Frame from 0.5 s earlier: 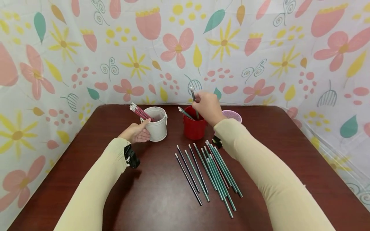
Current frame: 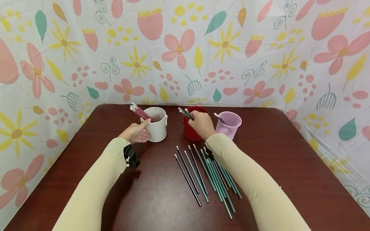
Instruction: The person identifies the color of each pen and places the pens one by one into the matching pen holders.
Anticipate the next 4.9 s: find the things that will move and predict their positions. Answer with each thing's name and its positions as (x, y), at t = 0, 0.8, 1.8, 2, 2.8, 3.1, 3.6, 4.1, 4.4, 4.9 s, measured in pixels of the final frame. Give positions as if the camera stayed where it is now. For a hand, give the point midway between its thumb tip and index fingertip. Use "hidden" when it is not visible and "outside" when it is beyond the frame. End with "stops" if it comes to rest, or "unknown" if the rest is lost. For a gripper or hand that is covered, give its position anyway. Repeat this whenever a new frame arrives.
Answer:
teal pencil with white eraser: (228, 175) (228, 175) (228, 175) (228, 172) (231, 157) (225, 146) (207, 111) (197, 90) (196, 100) (195, 111)
right hand: (199, 119) (214, 129) (230, 164) (230, 165) (232, 150) (224, 138) (210, 104) (202, 85) (200, 93) (199, 111)

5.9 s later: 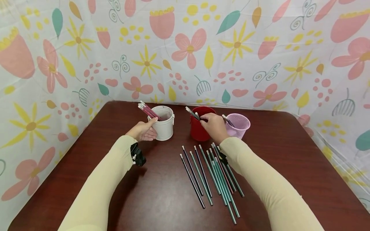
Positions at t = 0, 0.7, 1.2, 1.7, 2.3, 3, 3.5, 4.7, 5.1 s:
teal pencil with white eraser: (231, 172) (231, 172) (231, 172) (230, 171) (230, 170) (230, 165) (230, 156) (220, 107) (213, 105)
right hand: (206, 119) (220, 145) (239, 166) (238, 168) (237, 168) (238, 163) (238, 154) (224, 110) (217, 108)

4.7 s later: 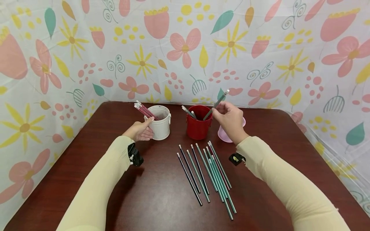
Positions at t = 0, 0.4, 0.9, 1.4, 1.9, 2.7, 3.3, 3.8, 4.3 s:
teal pencil with white eraser: (216, 105) (208, 104) (203, 110) (201, 115) (198, 113) (196, 116) stops
right hand: (220, 108) (213, 106) (208, 114) (207, 117) (205, 118) (202, 119) (210, 124) (230, 158) (227, 162)

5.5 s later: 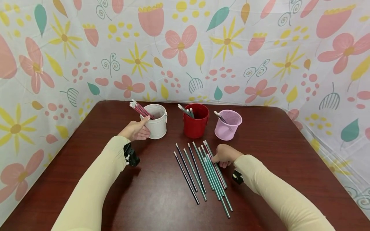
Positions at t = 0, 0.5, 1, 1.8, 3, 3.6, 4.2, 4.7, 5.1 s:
teal pencil with white eraser: (216, 164) (217, 159) (214, 146) (210, 124) (212, 103) (200, 103) (197, 110) (194, 112) (193, 114)
right hand: (221, 162) (223, 158) (221, 149) (217, 128) (217, 106) (205, 105) (203, 114) (202, 116) (202, 117)

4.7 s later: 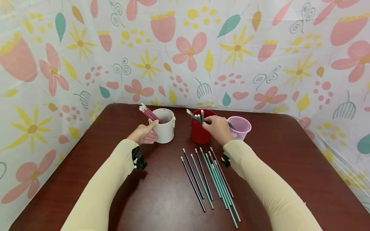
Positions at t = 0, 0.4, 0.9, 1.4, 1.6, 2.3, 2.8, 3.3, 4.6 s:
teal pencil with white eraser: (227, 191) (227, 191) (227, 191) (227, 191) (227, 191) (226, 189) (225, 185) (223, 167) (218, 103)

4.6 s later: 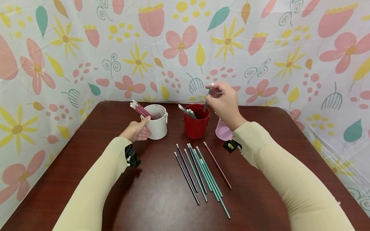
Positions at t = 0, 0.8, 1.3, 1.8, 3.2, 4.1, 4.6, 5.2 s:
teal pencil with white eraser: (208, 98) (199, 107) (196, 112) (194, 114) (190, 113) stops
teal pencil with white eraser: (209, 171) (209, 171) (209, 171) (209, 171) (209, 171) (208, 162) (207, 145) (206, 125)
right hand: (214, 93) (205, 100) (202, 110) (202, 114) (216, 163) (214, 158) (214, 145) (214, 126)

